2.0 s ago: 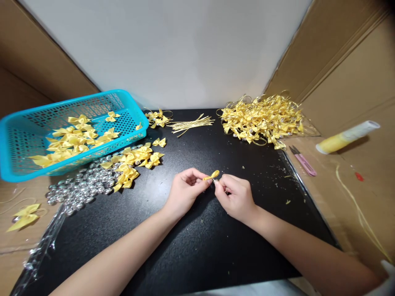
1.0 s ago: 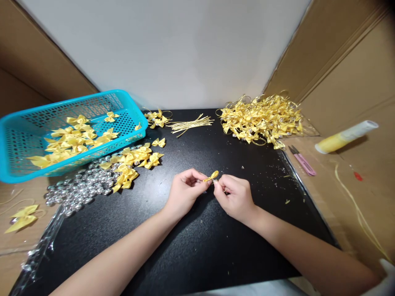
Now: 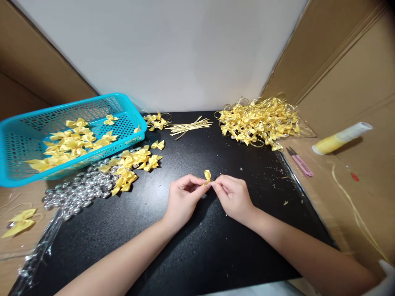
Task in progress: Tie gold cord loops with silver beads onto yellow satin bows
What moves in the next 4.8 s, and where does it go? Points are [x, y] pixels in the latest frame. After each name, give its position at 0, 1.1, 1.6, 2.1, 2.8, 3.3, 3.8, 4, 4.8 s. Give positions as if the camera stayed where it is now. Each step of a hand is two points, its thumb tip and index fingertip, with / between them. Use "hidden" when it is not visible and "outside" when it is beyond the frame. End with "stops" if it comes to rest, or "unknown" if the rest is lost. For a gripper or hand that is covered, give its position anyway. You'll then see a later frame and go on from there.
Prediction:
yellow satin bow with silver bead: [207, 177] [209, 176] [210, 174] [212, 176] [210, 174] [207, 170] [209, 179] [209, 179] [215, 186]
needle with yellow thread: hidden hidden hidden hidden [219, 173] [226, 170] [222, 160] [222, 157] [226, 160]
left hand: [210, 185]/[206, 187] [208, 186]/[215, 183] [205, 184]/[206, 183] [205, 185]/[208, 187] [204, 180]/[206, 185] [201, 174]/[208, 174] [210, 181]/[210, 183] [211, 179]/[208, 178] [220, 193]/[218, 192]
right hand: [214, 182]/[221, 197] [217, 184]/[211, 191] [216, 183]/[213, 189] [219, 179]/[215, 173] [225, 170]/[224, 173] [252, 152]/[252, 148] [255, 103]/[258, 109] [247, 107]/[253, 113] [242, 116]/[246, 121]

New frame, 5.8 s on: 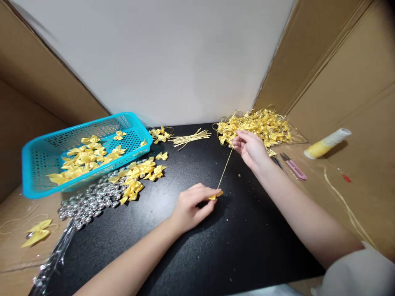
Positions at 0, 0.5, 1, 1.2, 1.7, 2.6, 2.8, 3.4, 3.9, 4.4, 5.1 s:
yellow satin bow with silver bead: [215, 196] [225, 214] [224, 212] [224, 211] [220, 210] [213, 208] stops
needle with yellow thread: [225, 168] [217, 175] [209, 177] [210, 176] [208, 174] stops
short gold cord: hidden hidden hidden hidden hidden hidden [180, 154] [208, 168] [204, 179] stops
left hand: [214, 202]/[223, 195] [224, 215]/[224, 211] [222, 215]/[222, 206] [222, 214]/[222, 205] [225, 217]/[223, 209] [218, 203]/[213, 191] [192, 175]/[167, 158] [199, 181]/[203, 179] [198, 182]/[198, 188] [199, 182]/[202, 184] [202, 182]/[204, 180]
right hand: [236, 132]/[238, 133] [213, 146]/[214, 147] [201, 156]/[199, 155] [201, 155]/[200, 154] [201, 156]/[206, 152] [173, 144]/[174, 148] [189, 125]/[189, 129] [219, 162]/[220, 164] [211, 180]/[211, 183] [210, 189]/[210, 193] [213, 185]/[210, 185]

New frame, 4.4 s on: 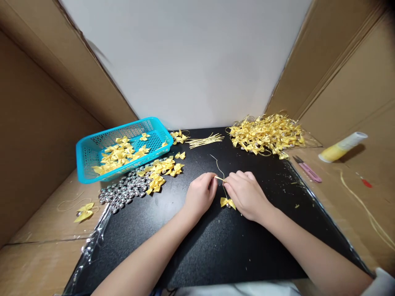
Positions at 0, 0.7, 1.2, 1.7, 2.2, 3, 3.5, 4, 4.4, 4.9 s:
short gold cord: [220, 178] [221, 177] [218, 178] [220, 183] [220, 176] [222, 181] [223, 184] [223, 188] stops
left hand: [215, 178]/[217, 180] [218, 178]/[218, 177] [214, 178]/[216, 175] [213, 182]/[218, 179] [218, 178]/[220, 178] [219, 183]/[222, 179] [223, 184]/[224, 182] [225, 185]/[223, 182] [222, 184]/[222, 181] [221, 183]/[222, 179]
right hand: [225, 184]/[225, 189] [228, 181]/[225, 181] [227, 181]/[223, 179] [227, 187]/[227, 192] [227, 182]/[228, 184] [228, 177]/[233, 178] [226, 178]/[231, 179] [224, 181]/[229, 181] [223, 183]/[227, 180] [227, 180]/[222, 183]

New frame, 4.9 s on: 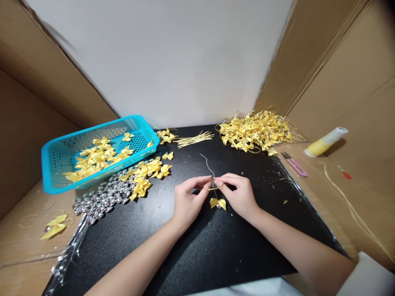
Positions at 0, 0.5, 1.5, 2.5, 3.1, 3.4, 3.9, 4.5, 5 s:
yellow satin bow with silver bead: [218, 204] [218, 204] [212, 185] [211, 183] [211, 182] [212, 181] stops
needle with yellow thread: [212, 172] [212, 172] [212, 172] [207, 165] stops
left hand: [210, 184]/[211, 180] [211, 185]/[212, 180] [212, 187]/[209, 187] [216, 188]/[212, 184] [216, 187]/[212, 184] [213, 186]/[209, 186] [212, 187]/[208, 189] [214, 185]/[212, 183] [214, 185]/[209, 183]

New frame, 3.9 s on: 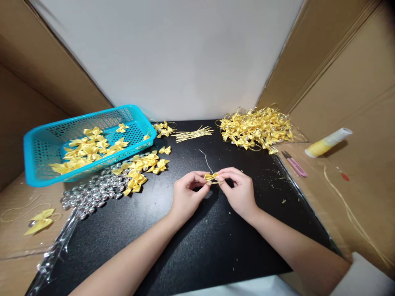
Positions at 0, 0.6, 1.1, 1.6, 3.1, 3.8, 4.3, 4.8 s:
yellow satin bow with silver bead: [210, 178] [212, 178] [212, 177] [211, 177] [206, 174] [196, 165] [196, 172] [226, 212]
needle with yellow thread: [207, 161] [207, 161] [207, 160] [207, 160] [210, 182] [212, 177] [210, 182] [222, 187]
short gold cord: [214, 183] [212, 185] [210, 182] [209, 184] [201, 172] [186, 159] [182, 172] [211, 205]
left hand: [210, 184]/[206, 186] [213, 182]/[210, 180] [213, 183]/[207, 180] [214, 183]/[209, 182] [206, 177]/[198, 178] [194, 168]/[185, 168] [194, 176]/[182, 173] [223, 211]/[209, 203]
right hand: [219, 176]/[215, 181] [218, 178]/[214, 182] [217, 178]/[214, 181] [216, 177]/[213, 182] [214, 186]/[216, 192] [232, 180]/[234, 184] [218, 178]/[220, 180] [219, 167]/[220, 169]

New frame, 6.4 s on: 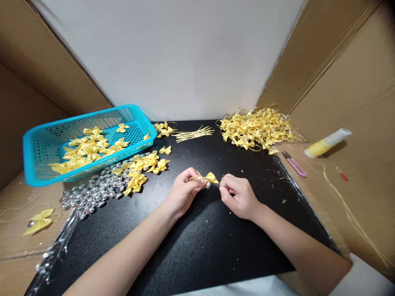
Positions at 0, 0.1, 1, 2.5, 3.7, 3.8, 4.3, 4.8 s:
short gold cord: [196, 178] [197, 179] [198, 186] [201, 174] [206, 191] [206, 191] [206, 190] [201, 187]
right hand: [222, 188]/[228, 198] [222, 188]/[228, 198] [217, 184]/[212, 187] [215, 182]/[212, 186] [219, 183]/[216, 189] [219, 183]/[217, 189] [218, 183]/[216, 190] [216, 183]/[213, 189]

